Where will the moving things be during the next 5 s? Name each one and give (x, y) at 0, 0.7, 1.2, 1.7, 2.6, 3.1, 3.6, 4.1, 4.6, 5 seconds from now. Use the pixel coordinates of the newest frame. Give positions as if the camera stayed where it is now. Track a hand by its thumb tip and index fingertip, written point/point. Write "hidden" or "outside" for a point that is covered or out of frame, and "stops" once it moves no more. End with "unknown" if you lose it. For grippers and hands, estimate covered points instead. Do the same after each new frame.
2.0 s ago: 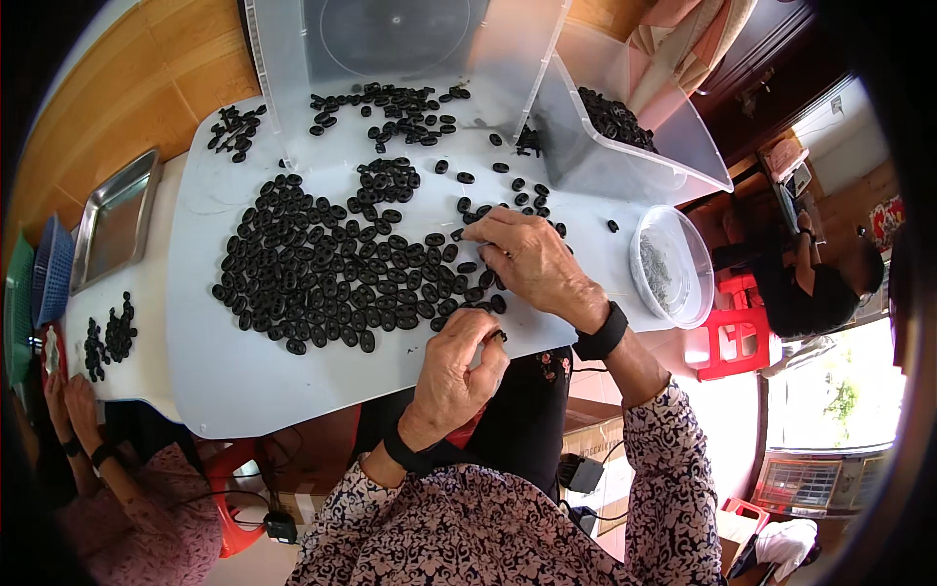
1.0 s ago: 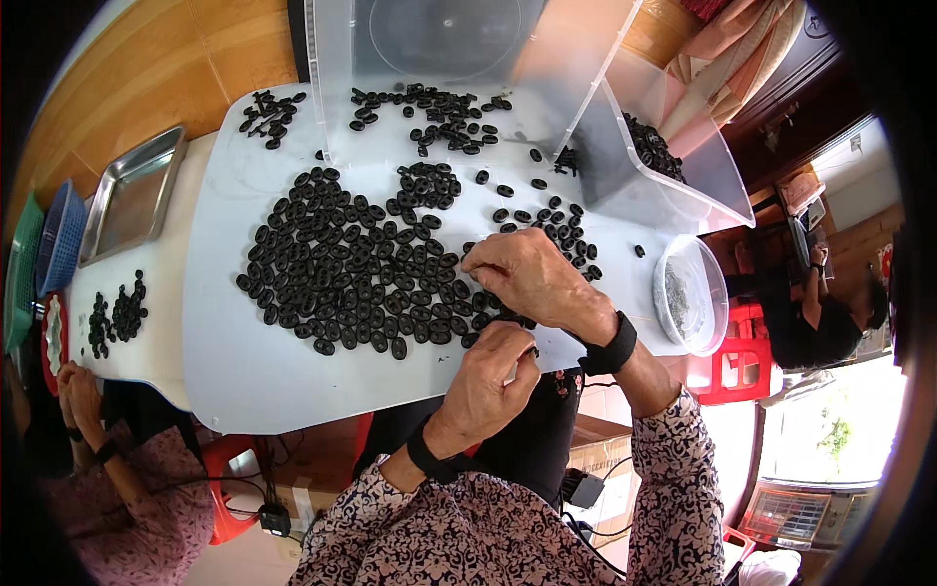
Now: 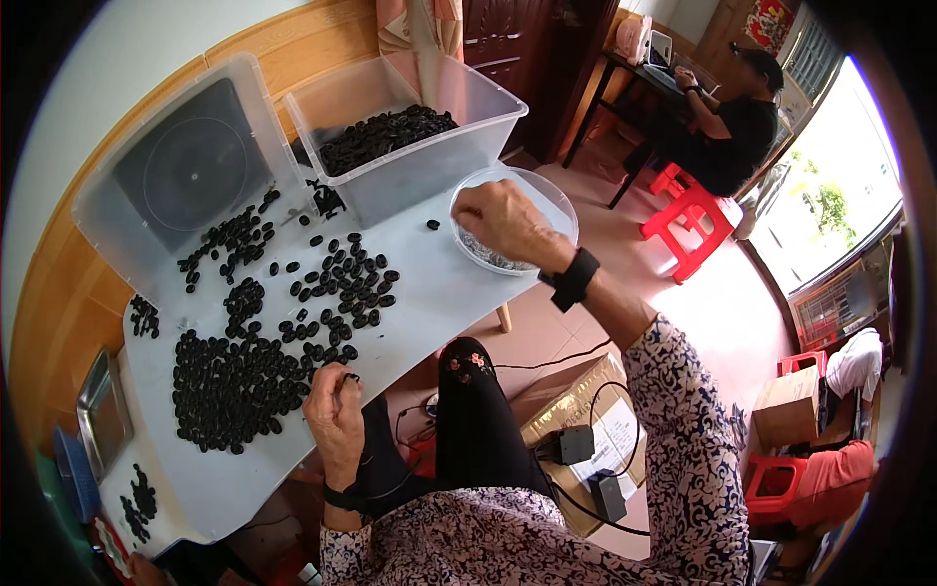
small black plastic plunger: (353, 378) (355, 379) (357, 379) (368, 376) (372, 372) (370, 376) (371, 373) (377, 375) (373, 376) (367, 374)
pinch of small metal springs: hidden hidden hidden (493, 222) hidden hidden hidden (401, 249) stops
left hand: (347, 381)/(347, 375) (352, 384)/(350, 378) (356, 384)/(353, 377) (367, 383)/(362, 371) (370, 379)/(366, 370) (368, 384)/(363, 374) (370, 381)/(364, 372) (376, 383)/(369, 372) (373, 383)/(366, 373) (363, 382)/(360, 374)
right hand: (464, 215)/(464, 214) (490, 235)/(490, 220) (492, 234)/(495, 218) (505, 220)/(507, 223) (417, 242)/(421, 242) (409, 242)/(406, 236) (400, 267)/(397, 267) (314, 294)/(312, 293) (351, 304)/(359, 300) (382, 320)/(394, 322)

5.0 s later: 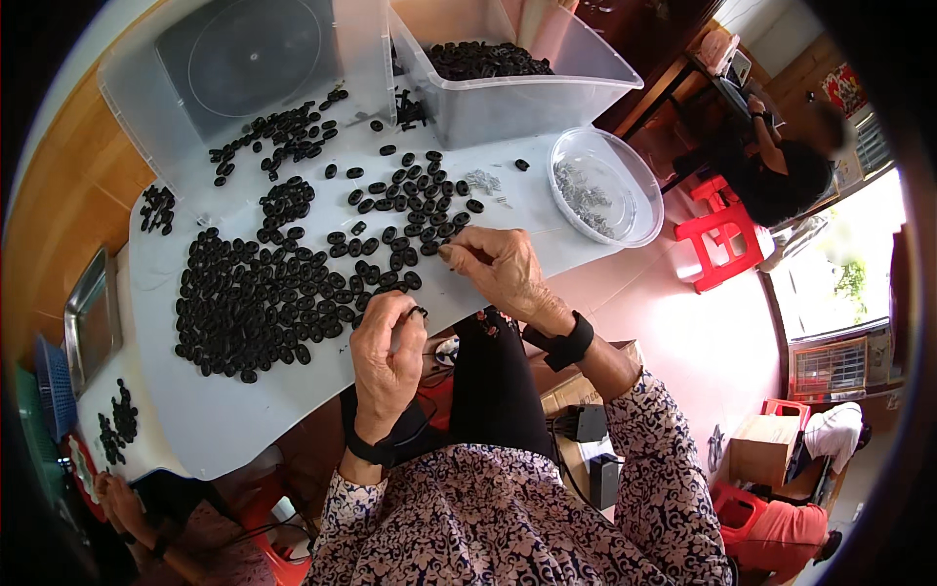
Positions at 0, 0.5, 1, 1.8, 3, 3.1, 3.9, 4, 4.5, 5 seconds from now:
small black plastic plunger: (420, 311) (424, 303) (436, 309) (451, 309) (435, 311) (434, 310) (431, 308) (433, 306) (418, 301) (426, 303)
wooden toothpick: hidden hidden hidden hidden (508, 202) (509, 204) hidden hidden hidden (526, 220)
left hand: (414, 319)/(412, 309) (418, 306)/(423, 303) (432, 318)/(428, 306) (444, 320)/(441, 302) (425, 320)/(423, 307) (426, 319)/(424, 306) (426, 318)/(424, 306) (425, 314)/(425, 307) (417, 305)/(419, 303) (421, 307)/(423, 304)
right hand: (447, 253)/(456, 258) (455, 253)/(455, 250) (407, 215)/(407, 209) (320, 216)/(301, 211) (504, 214)/(501, 211) (510, 217)/(507, 213) (508, 208)/(512, 207) (511, 206)/(514, 203) (473, 244)/(465, 231) (433, 287)/(425, 276)

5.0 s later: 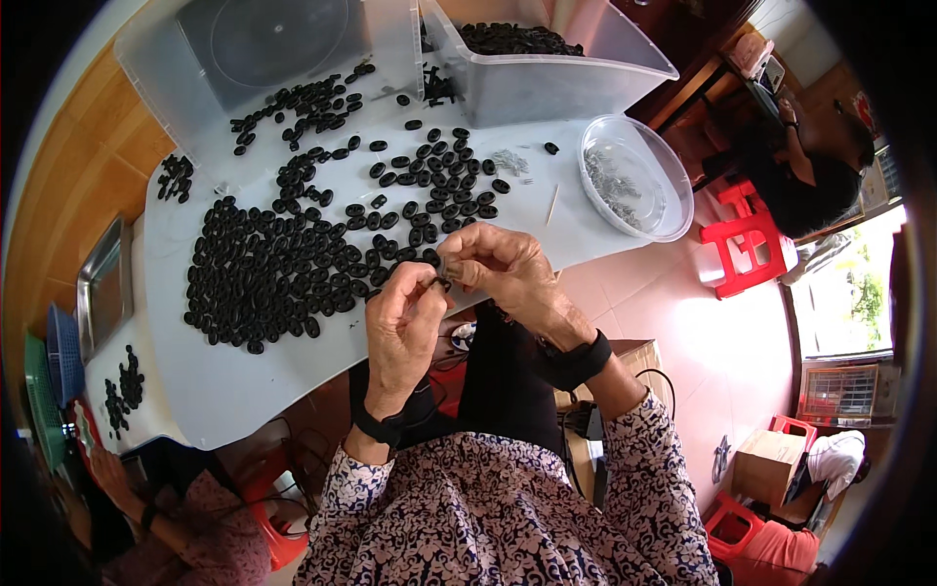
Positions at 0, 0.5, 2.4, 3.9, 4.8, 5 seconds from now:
small black plastic plunger: (442, 283) (444, 282) (439, 279) (438, 269) (429, 255) hidden
left hand: (437, 287)/(439, 284) (443, 285)/(439, 284) (444, 290)/(439, 278) (428, 278)/(434, 269) (429, 263)/(428, 244) (444, 270)/(432, 243)
right hand: (451, 267)/(442, 255) (453, 269)/(443, 252) (442, 267)/(452, 275) (460, 264)/(454, 256) (491, 216)/(484, 218) (482, 227)/(477, 220)

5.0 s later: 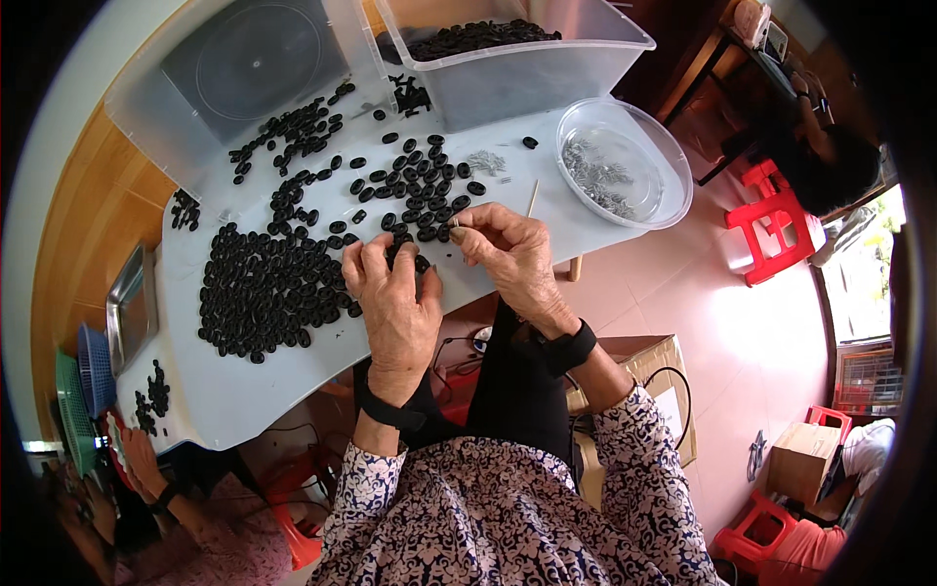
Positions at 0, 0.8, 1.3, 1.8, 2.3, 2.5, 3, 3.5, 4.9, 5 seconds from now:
black oval plastic shell: (422, 264) (422, 264) (428, 258) (424, 251) (430, 254) (432, 253) (443, 253) (443, 254) (448, 263) (449, 264)
left hand: (431, 277)/(415, 251) (431, 275)/(422, 244) (426, 272)/(419, 254) (405, 246)/(418, 248) (421, 251)/(420, 259) (422, 251)/(421, 261) (433, 250)/(429, 265) (426, 250)/(434, 266) (433, 257)/(425, 278) (432, 257)/(428, 278)
right hand: (458, 232)/(455, 225) (454, 244)/(450, 237) (454, 247)/(453, 240) (447, 275)/(441, 255) (448, 275)/(437, 243) (450, 275)/(438, 245) (453, 269)/(440, 245) (445, 274)/(439, 243) (441, 288)/(438, 253) (440, 286)/(441, 254)

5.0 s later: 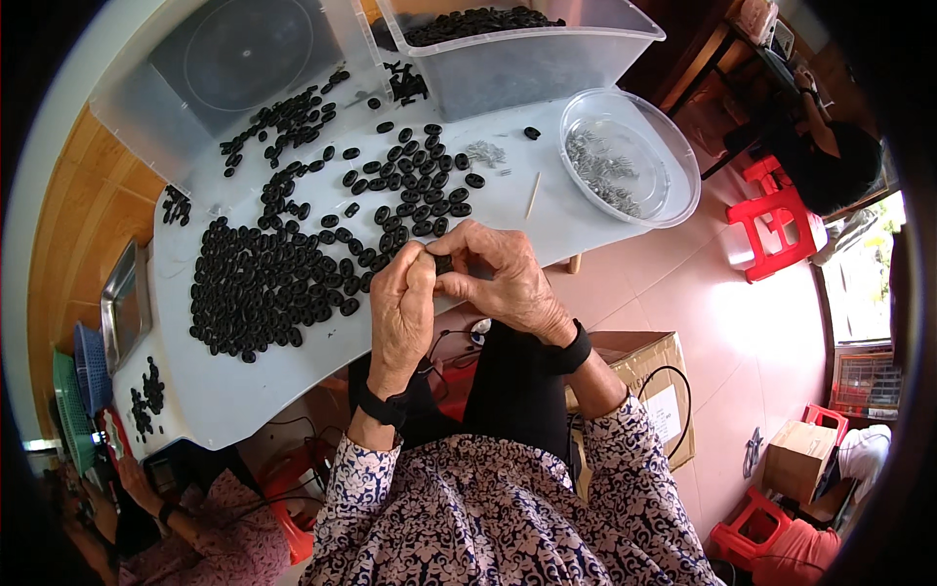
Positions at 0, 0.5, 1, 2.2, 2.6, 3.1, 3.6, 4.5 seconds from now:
small black plastic plunger: hidden hidden hidden (364, 209) (354, 205) (389, 260) (429, 243) (436, 273)
left hand: (425, 255)/(421, 276) (428, 256)/(427, 278) (425, 254)/(435, 271) (429, 277)/(426, 291) (419, 280)/(431, 290) (366, 256)/(385, 246) (421, 257)/(422, 245) (386, 267)/(402, 263)
right hand: (434, 285)/(434, 251) (436, 281)/(445, 257) (440, 279)/(444, 257) (373, 209)/(367, 200) (368, 195)/(371, 193) (402, 256)/(393, 246) (442, 250)/(439, 246) (448, 276)/(440, 261)

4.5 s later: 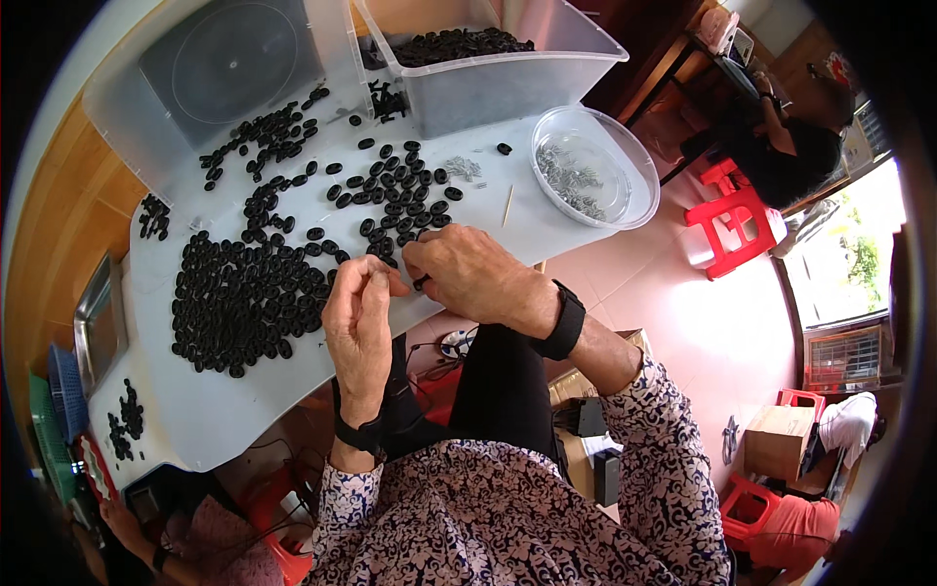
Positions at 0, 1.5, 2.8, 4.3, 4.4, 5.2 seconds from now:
small black plastic plunger: (420, 281) (408, 266) (432, 273) (430, 272) (431, 272) (438, 280)
left hand: (377, 274)/(391, 271) (406, 276)/(405, 273) (427, 279)/(431, 271) (424, 276)/(427, 273) (424, 277)/(427, 274) (434, 284)/(434, 285)
right hand: (431, 283)/(423, 270) (423, 266)/(417, 263) (494, 203)/(487, 194) (475, 216)/(477, 213) (471, 225)/(470, 219) (443, 270)/(432, 252)

